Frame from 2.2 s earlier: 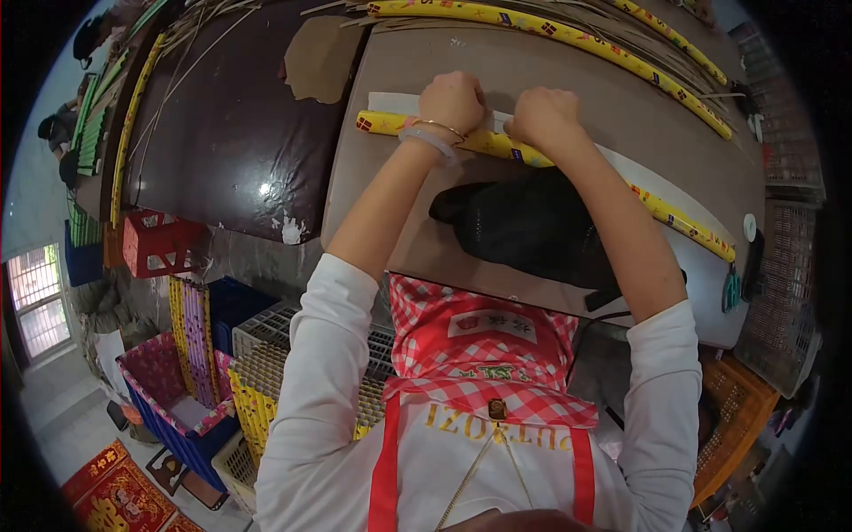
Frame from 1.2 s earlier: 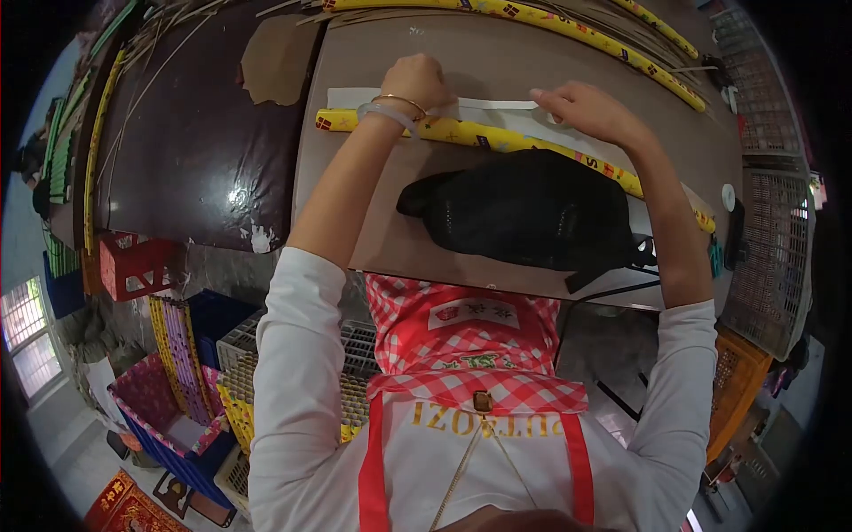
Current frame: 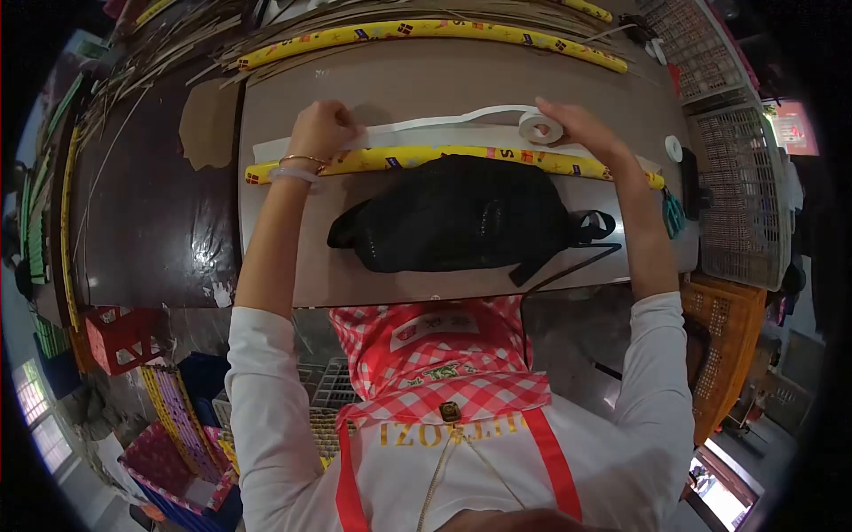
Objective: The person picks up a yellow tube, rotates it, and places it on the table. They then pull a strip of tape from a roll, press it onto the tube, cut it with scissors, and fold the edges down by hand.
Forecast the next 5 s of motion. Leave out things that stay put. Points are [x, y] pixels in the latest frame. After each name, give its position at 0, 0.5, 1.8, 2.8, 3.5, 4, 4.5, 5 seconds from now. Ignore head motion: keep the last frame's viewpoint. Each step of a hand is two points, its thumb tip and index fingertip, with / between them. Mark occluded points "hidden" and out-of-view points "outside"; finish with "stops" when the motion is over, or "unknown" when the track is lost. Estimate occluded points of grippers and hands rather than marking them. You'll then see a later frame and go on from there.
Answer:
white tape roll: [541, 128] [531, 106] [437, 85] [351, 119] [277, 121] [252, 126] [251, 131] [250, 134]
left hand: [361, 128]/[346, 121] [359, 129]/[345, 124] [348, 122]/[344, 128] [350, 126]/[328, 101] [282, 123]/[279, 115] [252, 131]/[254, 126] [251, 132]/[250, 125] [251, 138]/[252, 132]
right hand: [539, 102]/[536, 127] [554, 85]/[513, 97] [469, 65]/[438, 80] [393, 97]/[374, 112] [401, 139]/[407, 130] [399, 141]/[411, 132] [394, 132]/[407, 120] [394, 129]/[409, 126]

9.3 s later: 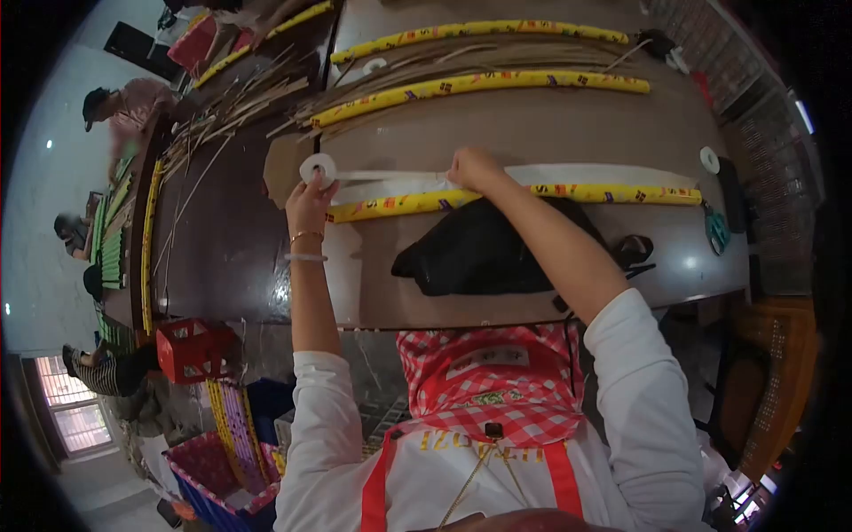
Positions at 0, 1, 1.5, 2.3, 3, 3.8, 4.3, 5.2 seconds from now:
white tape roll: [318, 169] [315, 170] [315, 170] [313, 170] [311, 171] [306, 173] stops
left hand: [318, 174]/[321, 174] [313, 174]/[318, 173] [309, 172]/[314, 171] [309, 171]/[312, 169] [306, 173]/[308, 171] [302, 175]/[304, 173] stops

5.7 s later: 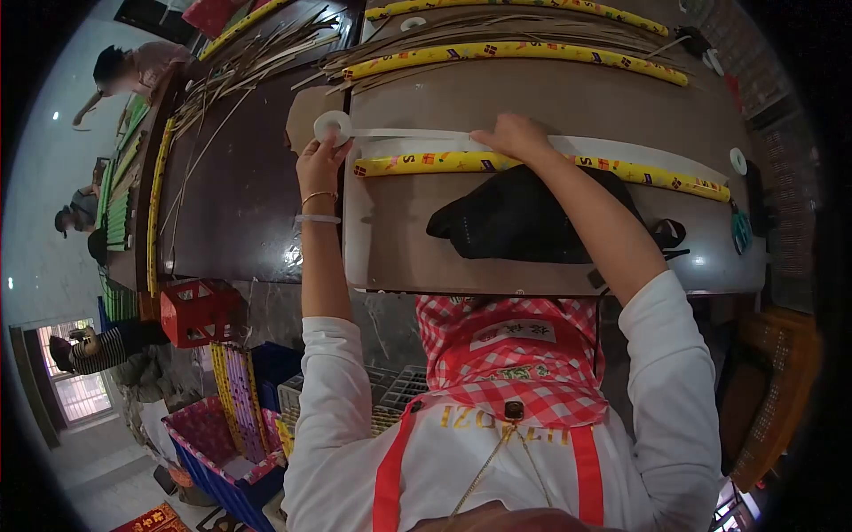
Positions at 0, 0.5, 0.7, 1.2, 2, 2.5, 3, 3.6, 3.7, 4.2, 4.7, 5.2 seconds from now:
white tape roll: [333, 128] [332, 128] [331, 127] [330, 128] [327, 127] [325, 127] [322, 127] [321, 129] [320, 129] stops
left hand: [328, 129]/[332, 129] [328, 130]/[330, 130] [327, 129]/[330, 129] [325, 131]/[326, 130] [322, 130]/[323, 130] [321, 130]/[321, 129] [319, 132]/[321, 131] [316, 133]/[317, 131] stops

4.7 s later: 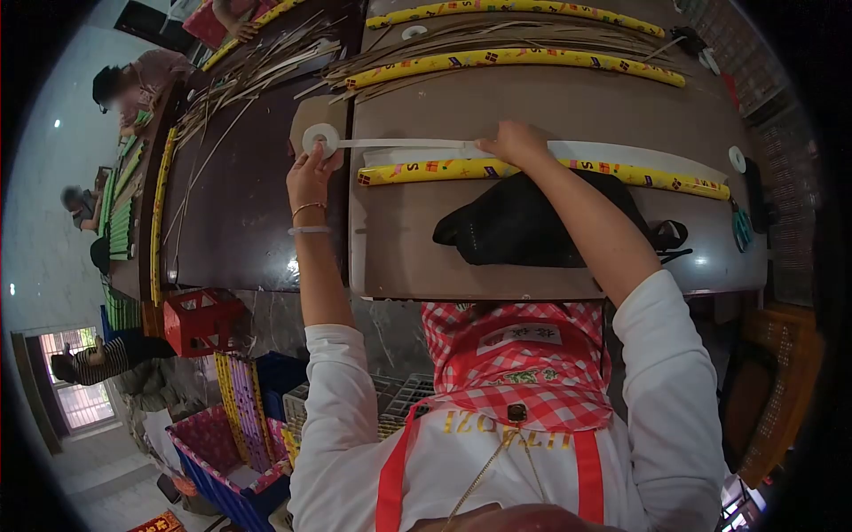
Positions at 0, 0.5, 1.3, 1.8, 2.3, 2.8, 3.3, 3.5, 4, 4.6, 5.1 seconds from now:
white tape roll: [321, 140] [319, 139] [316, 141] [314, 142] [313, 142] [311, 146] [312, 146] [311, 145] [310, 147] [298, 140] [294, 142]
left hand: [316, 144]/[320, 141] [315, 144]/[316, 144] [312, 147]/[314, 142] [309, 147]/[311, 143] [308, 146]/[313, 144] [307, 149]/[314, 147] [308, 149]/[313, 148] [308, 150]/[312, 147] [306, 152]/[308, 148] [294, 144]/[300, 140] [297, 152]/[298, 148]
right hand: [478, 147]/[500, 140] [478, 148]/[500, 140] [478, 149]/[501, 142] [479, 147]/[501, 140] [477, 145]/[505, 136] [480, 149]/[505, 138] [480, 148]/[506, 139] [479, 148]/[504, 137] [478, 147]/[502, 138] [495, 150]/[496, 145] [694, 173]/[696, 164]

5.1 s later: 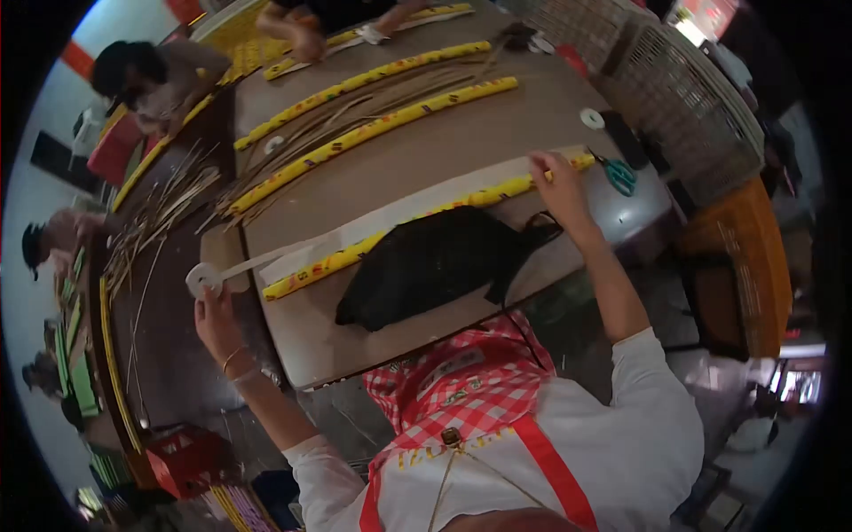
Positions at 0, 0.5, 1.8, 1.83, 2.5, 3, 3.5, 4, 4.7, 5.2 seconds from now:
white tape roll: [204, 281] [198, 282] [220, 221] [219, 221] [216, 229] [211, 228] [206, 229] [201, 230] [210, 350] [256, 359]
teal-handled scissors: [614, 170] [612, 176] [341, 255] [341, 254] [344, 253] [339, 255] [338, 256] [340, 254] [355, 232] [347, 210]
left hand: [208, 289]/[208, 284] [216, 291]/[204, 291] [216, 232]/[218, 227] [216, 232]/[218, 228] [214, 237]/[215, 231] [209, 234]/[210, 227] [203, 228]/[206, 221] [192, 236]/[195, 229] [214, 363]/[213, 347] [256, 369]/[260, 352]
right hand: [534, 167]/[535, 157] [622, 190]/[622, 171] [342, 266]/[366, 246] [342, 266]/[366, 245] [344, 265]/[367, 246] [341, 269]/[361, 250] [345, 264]/[356, 253] [344, 265]/[365, 255] [352, 242]/[370, 238] [369, 200]/[353, 199]

